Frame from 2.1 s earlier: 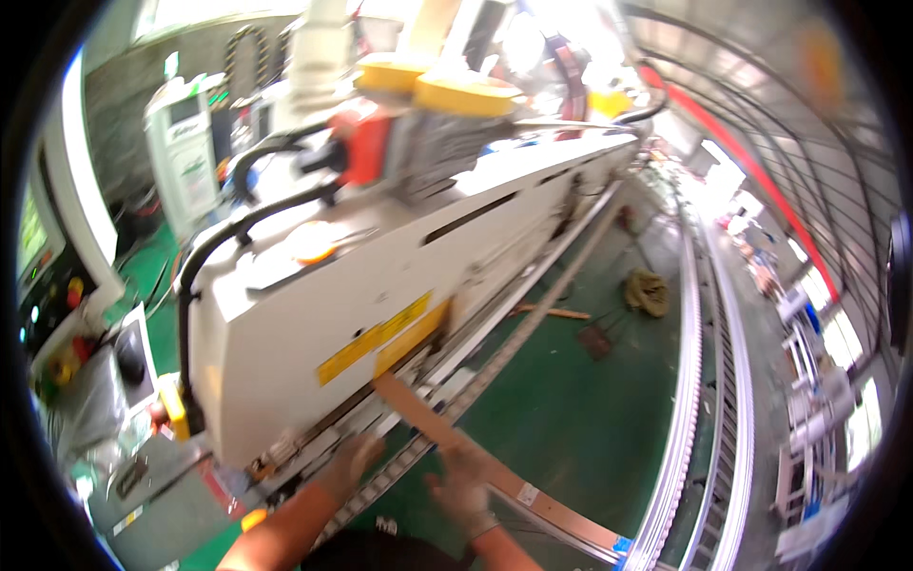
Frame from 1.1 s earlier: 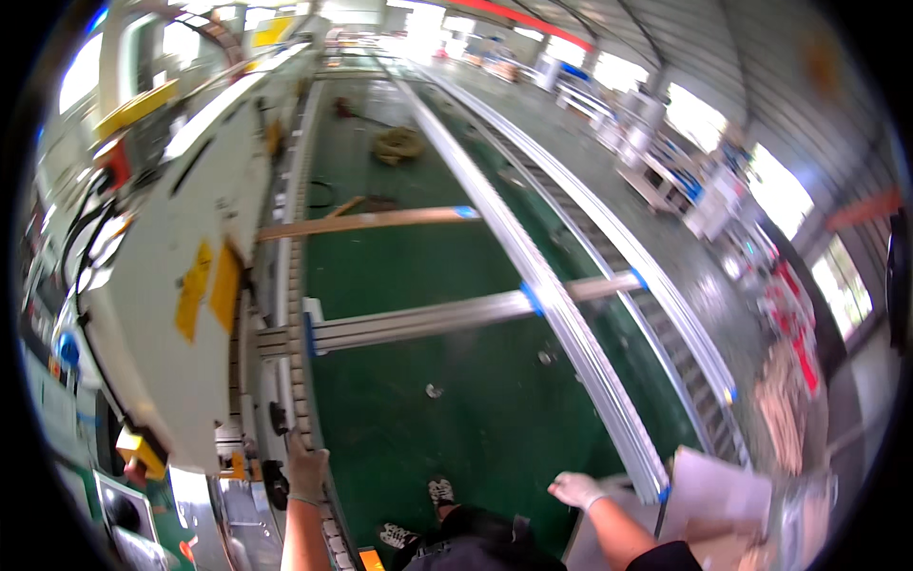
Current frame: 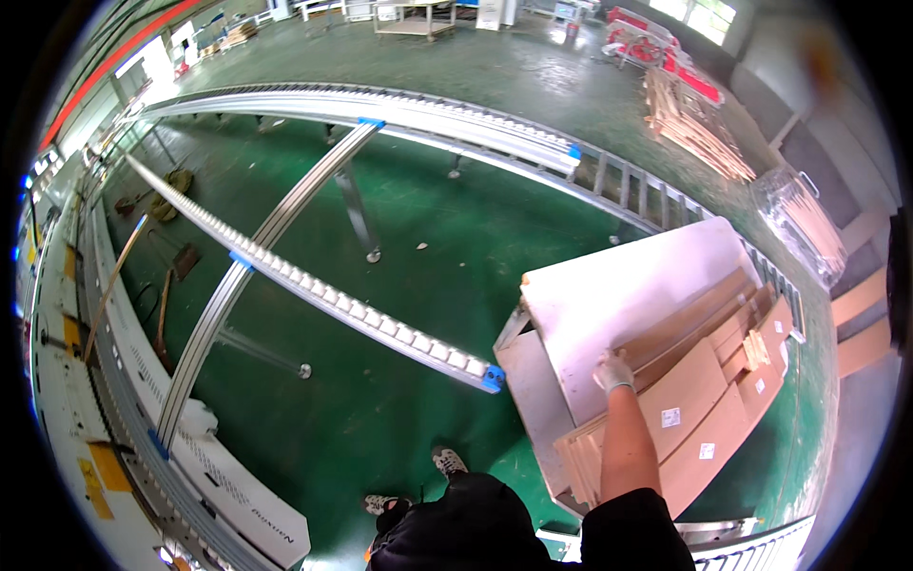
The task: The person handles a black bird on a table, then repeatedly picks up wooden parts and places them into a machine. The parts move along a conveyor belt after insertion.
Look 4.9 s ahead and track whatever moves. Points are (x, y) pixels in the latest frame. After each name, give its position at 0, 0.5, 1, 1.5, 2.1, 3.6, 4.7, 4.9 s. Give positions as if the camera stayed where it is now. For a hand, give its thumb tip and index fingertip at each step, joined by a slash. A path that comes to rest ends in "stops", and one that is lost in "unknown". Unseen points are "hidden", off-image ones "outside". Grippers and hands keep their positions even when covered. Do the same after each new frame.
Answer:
long narrow wooden strip: (685, 323) (674, 324) (594, 309) (363, 424) (268, 471) (225, 484) (112, 306) (112, 306)
left hand: (255, 562)/(230, 565) (264, 563)/(237, 567) (288, 534)/(281, 532) (332, 437)/(311, 413) (207, 505)/(206, 496) (200, 541)/(207, 533) (198, 504)/(185, 500) (213, 522)/(196, 515)
right hand: (600, 369)/(605, 361) (571, 375)/(578, 368) (523, 339)/(524, 312) (361, 445)/(327, 413) (328, 473)/(307, 443) (212, 458)/(223, 450) (225, 506)/(223, 499) (258, 517)/(262, 506)

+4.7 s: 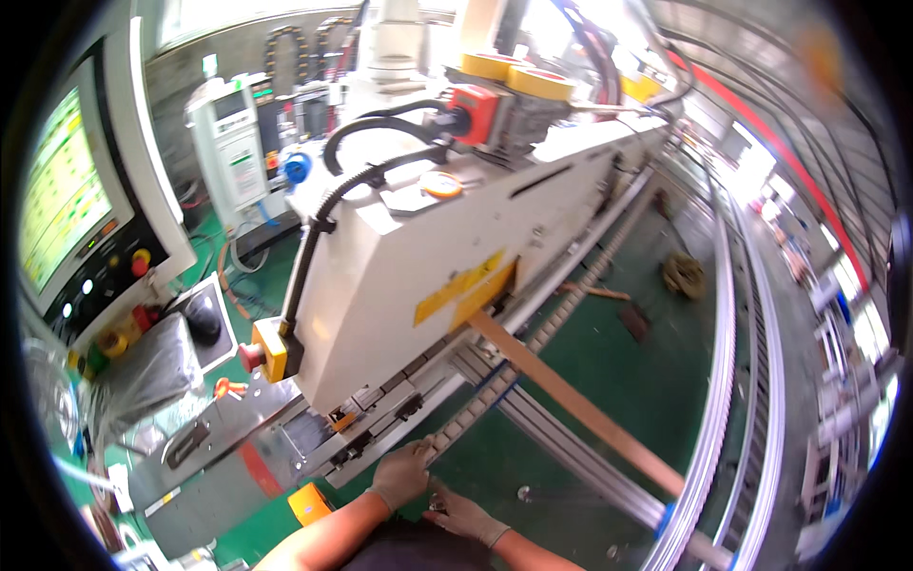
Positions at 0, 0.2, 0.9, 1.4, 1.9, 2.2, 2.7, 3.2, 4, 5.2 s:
wooden panel with white label: hidden hidden hidden hidden hidden hidden hidden hidden outside (399, 460)
left hand: (429, 471)/(430, 438) (404, 483)/(409, 449) (394, 438)/(404, 408) (367, 507)/(372, 489) outside outside unknown
right hand: (428, 511)/(432, 492) (416, 551)/(422, 538) outside unknown

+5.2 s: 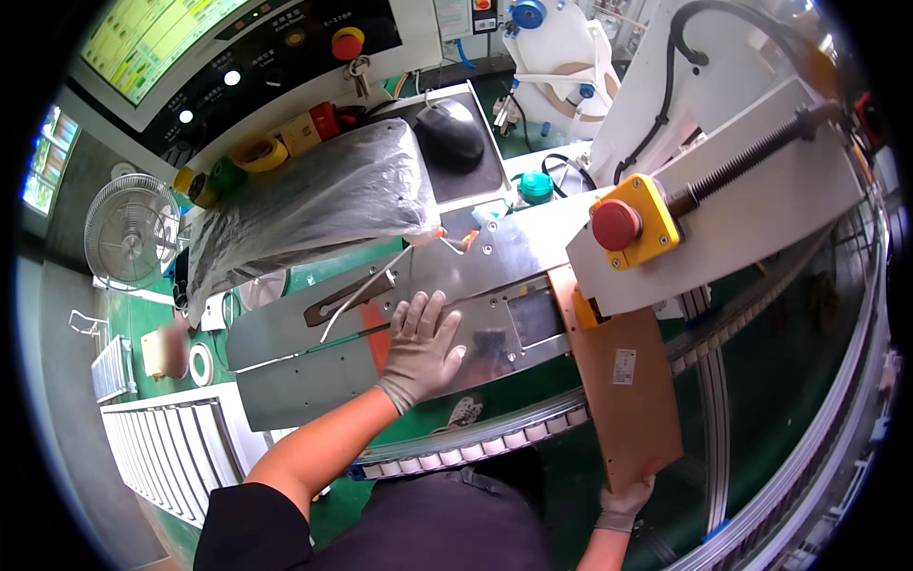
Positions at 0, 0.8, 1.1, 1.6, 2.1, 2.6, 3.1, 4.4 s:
wooden panel with white label: (621, 371) outside stops
wooden panel with white label: outside outside outside outside outside outside outside (493, 428)
left hand: (459, 353)/(456, 317) (455, 345)/(448, 314) (449, 315)/(448, 289) (519, 562)/(523, 556) outside outside outside (392, 356)/(400, 341)
right hand: (658, 462)/(646, 445) (561, 451)/(553, 449) (524, 501)/(517, 498) outside outside outside outside (524, 521)/(524, 503)

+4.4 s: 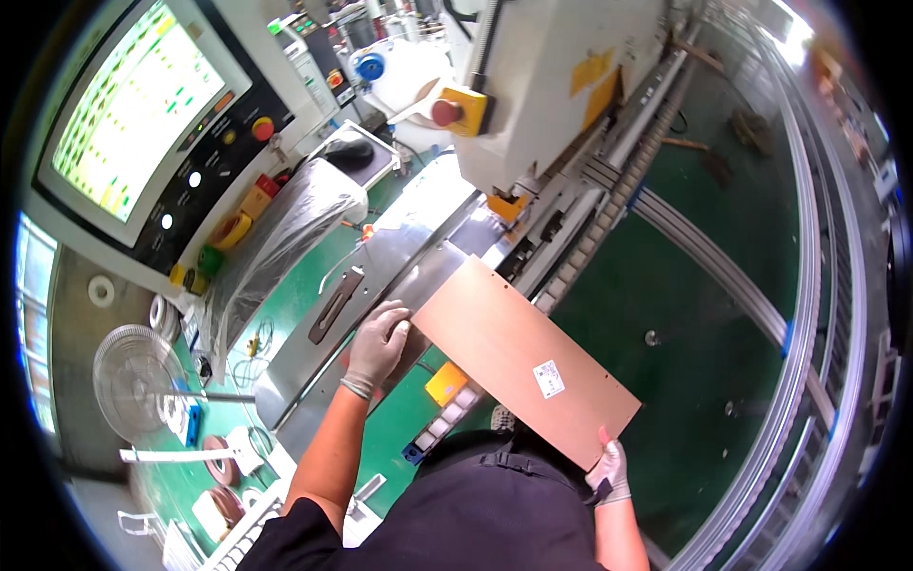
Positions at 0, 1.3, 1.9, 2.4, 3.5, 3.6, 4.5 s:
wooden panel with white label: (525, 364) (609, 237) (651, 161) stops
left hand: (408, 326)/(408, 314) (416, 340)/(399, 314) (407, 336)/(392, 314) (481, 314)/(489, 304) outside outside outside
right hand: (606, 430)/(596, 419) (676, 271)/(662, 269) (573, 397)/(578, 383) (618, 490)/(620, 488) outside outside outside

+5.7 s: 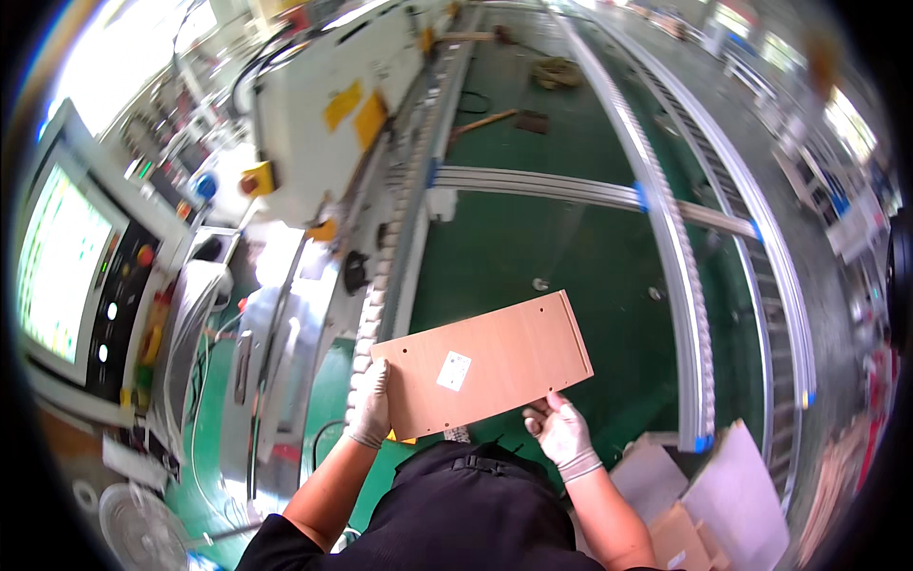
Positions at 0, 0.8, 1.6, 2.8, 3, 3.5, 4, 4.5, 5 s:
grooved wooden panel with white label: (482, 364) (280, 375) (345, 262) (396, 152) (396, 152) hidden hidden hidden hidden
left hand: (383, 360)/(401, 356) (279, 438)/(291, 442) (268, 437)/(274, 447) (388, 349)/(395, 351) (526, 403)/(528, 395) (635, 507)/(641, 491) (652, 515)/(662, 496) (643, 508)/(640, 495) (639, 503)/(627, 505)
right hand: (555, 394)/(548, 395) (335, 375)/(330, 372) (371, 241)/(364, 251) (526, 457)/(531, 455) (576, 473)/(582, 463) outside outside outside outside

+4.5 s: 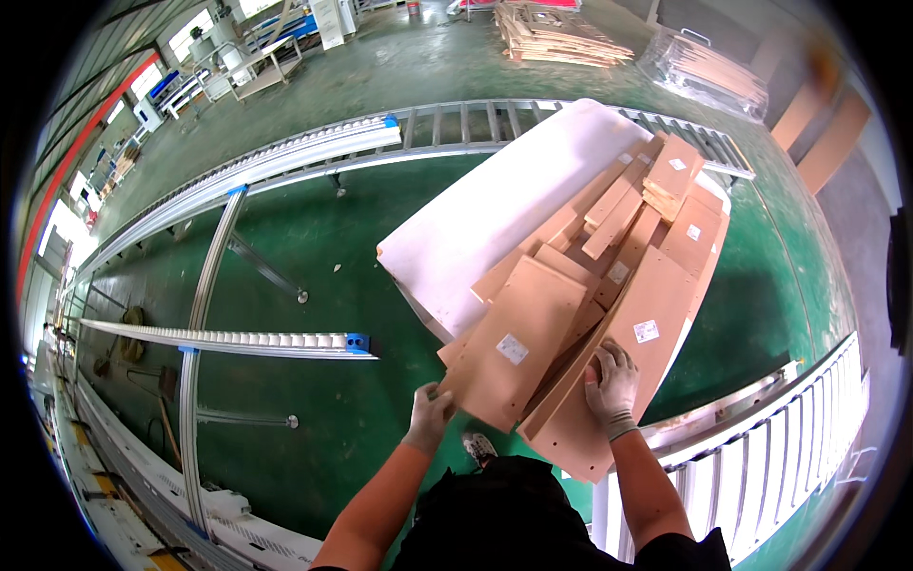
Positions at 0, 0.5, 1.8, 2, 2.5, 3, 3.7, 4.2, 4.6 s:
grooved wooden panel with white label: (514, 343) (473, 383) outside outside outside outside outside stops
left hand: (447, 393)/(441, 386) (418, 428)/(429, 428) outside outside outside outside outside outside outside
right hand: (592, 370)/(598, 351) (531, 366)/(535, 345) outside outside outside outside outside outside (366, 570)/(367, 560)

